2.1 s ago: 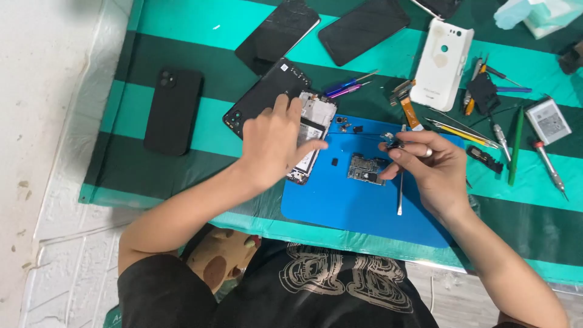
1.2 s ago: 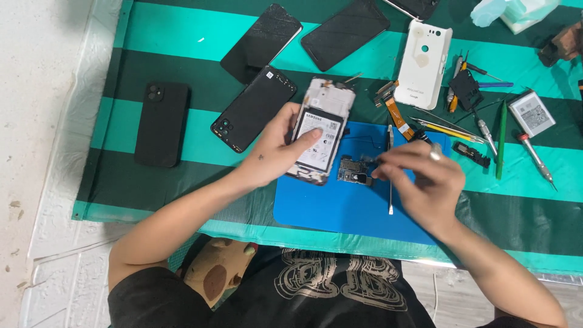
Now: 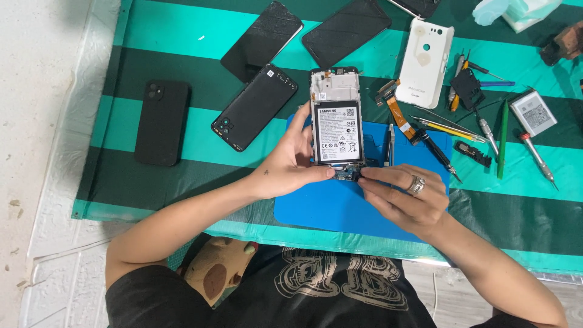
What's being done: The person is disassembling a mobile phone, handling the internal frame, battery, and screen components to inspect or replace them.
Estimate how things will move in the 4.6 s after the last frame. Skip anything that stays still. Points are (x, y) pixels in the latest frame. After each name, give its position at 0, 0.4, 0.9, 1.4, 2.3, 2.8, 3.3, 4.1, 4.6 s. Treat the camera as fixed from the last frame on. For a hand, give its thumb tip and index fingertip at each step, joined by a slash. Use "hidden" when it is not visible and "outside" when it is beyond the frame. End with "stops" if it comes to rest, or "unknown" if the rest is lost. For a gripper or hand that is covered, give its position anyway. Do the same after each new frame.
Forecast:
open phone frame with Samsung battery: (336, 123) (337, 123) (339, 125) (341, 123) (343, 122) (337, 124) (338, 125) (338, 136) (338, 131)
left hand: (335, 171)/(321, 94) (334, 172)/(321, 90) (334, 171)/(321, 93) (334, 172)/(321, 95) (335, 177)/(320, 92) (335, 171)/(320, 95) (335, 173)/(321, 97) (333, 169)/(328, 113) (336, 171)/(326, 103)
right hand: (366, 186)/(360, 186) (362, 184)/(360, 188) (361, 183)/(353, 187) (369, 176)/(362, 177) (365, 186)/(357, 188) (363, 175)/(363, 171) (364, 176)/(362, 178) (363, 179)/(369, 164) (368, 173)/(370, 170)

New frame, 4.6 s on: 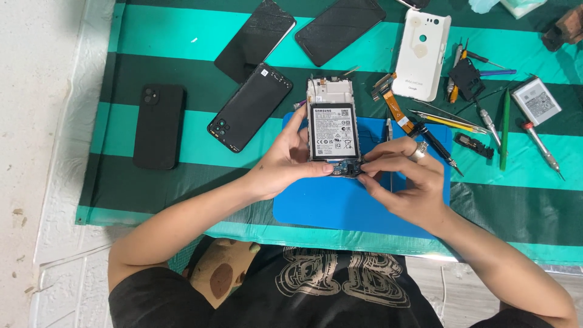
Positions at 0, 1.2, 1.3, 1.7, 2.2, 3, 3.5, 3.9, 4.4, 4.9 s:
open phone frame with Samsung battery: (332, 128) (333, 128) (334, 129) (336, 128) (341, 129) (342, 130) (341, 130) (340, 130) (340, 130) (318, 114)
small blue charging circuit board: (347, 168) (345, 170) (345, 173) (345, 175) (343, 179) (357, 176) (364, 172) (363, 169) (368, 170) (373, 158)
left hand: (331, 169)/(319, 99) (331, 173)/(317, 97) (333, 176)/(318, 100) (334, 180)/(318, 97) (334, 181)/(320, 93) (334, 183)/(323, 95) (334, 183)/(322, 96) (333, 178)/(322, 94) (333, 179)/(323, 95) (314, 143)/(302, 92)
right hand: (364, 170)/(365, 166) (362, 171)/(357, 175) (356, 173)/(357, 177) (355, 178)/(357, 179) (355, 181)/(349, 184) (365, 178)/(358, 172) (370, 173)/(362, 170) (368, 177)/(370, 156) (372, 175)/(376, 157) (374, 166)/(377, 161)

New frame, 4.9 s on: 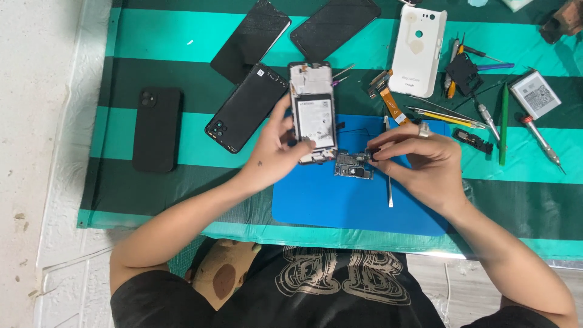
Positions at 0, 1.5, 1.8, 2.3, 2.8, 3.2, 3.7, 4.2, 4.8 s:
small blue charging circuit board: (370, 156) (369, 152) (363, 159) (358, 164) (356, 168) (358, 166) (355, 167) stops
left hand: (311, 142)/(298, 91) (334, 164)/(334, 166) (334, 164)/(341, 159) (335, 166)/(344, 161) (339, 179)/(345, 163) (339, 173)/(345, 167) (340, 177)/(345, 173) (341, 182)/(346, 178) (339, 177)/(346, 165)
right hand: (371, 164)/(374, 159) (379, 157)/(380, 152) (370, 164)/(374, 168) (368, 166)/(372, 174) (368, 170)/(371, 176) (370, 168)/(374, 176) (365, 168)/(369, 176) (361, 176)/(366, 183) (360, 171)/(362, 180)

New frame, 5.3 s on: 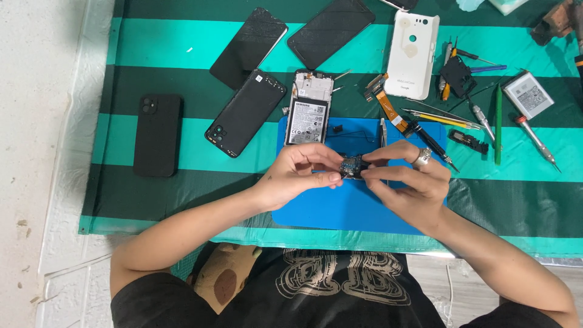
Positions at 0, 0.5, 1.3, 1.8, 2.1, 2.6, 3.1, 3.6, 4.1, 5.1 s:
small blue charging circuit board: (352, 167) (363, 162) (349, 168) (348, 170) (358, 161) (361, 153) (353, 164) (348, 171) stops
tiny black rubber cap: hidden (331, 156) (333, 165) (335, 183) (329, 193) hidden hidden hidden hidden (335, 171)
left hand: (338, 179)/(342, 165) (327, 156)/(333, 149) (328, 163)/(332, 161) (332, 170)/(340, 174) (326, 166)/(331, 169) (331, 182)/(331, 187) (329, 162)/(338, 163) (333, 163)/(340, 164) (335, 165)/(340, 164) (330, 166)/(335, 170)
right hand: (363, 168)/(364, 180) (368, 161)/(368, 172) (360, 167)/(360, 173) (357, 170)/(357, 174) (365, 161)/(364, 165) (371, 153)/(368, 151) (362, 165)/(361, 167) (358, 171)/(359, 175) (359, 169)/(358, 173) (360, 172)/(360, 179)

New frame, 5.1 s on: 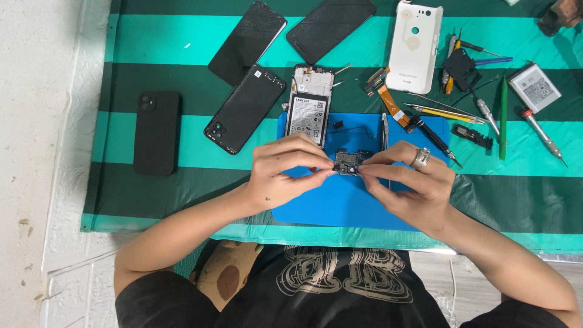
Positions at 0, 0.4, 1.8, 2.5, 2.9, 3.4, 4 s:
right hand: (361, 168)/(361, 176) (358, 170)/(356, 177) (357, 188)/(352, 190) (358, 184)/(351, 187) (357, 180)/(349, 184) (357, 173)/(358, 164) (354, 176)/(354, 161)

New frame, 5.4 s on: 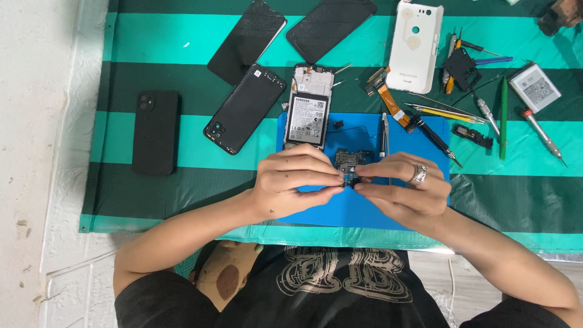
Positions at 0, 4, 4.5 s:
small blue charging circuit board: (352, 179) (371, 132) (387, 119)
right hand: (361, 181)/(358, 193) (379, 138)/(376, 127) (392, 125)/(394, 113)

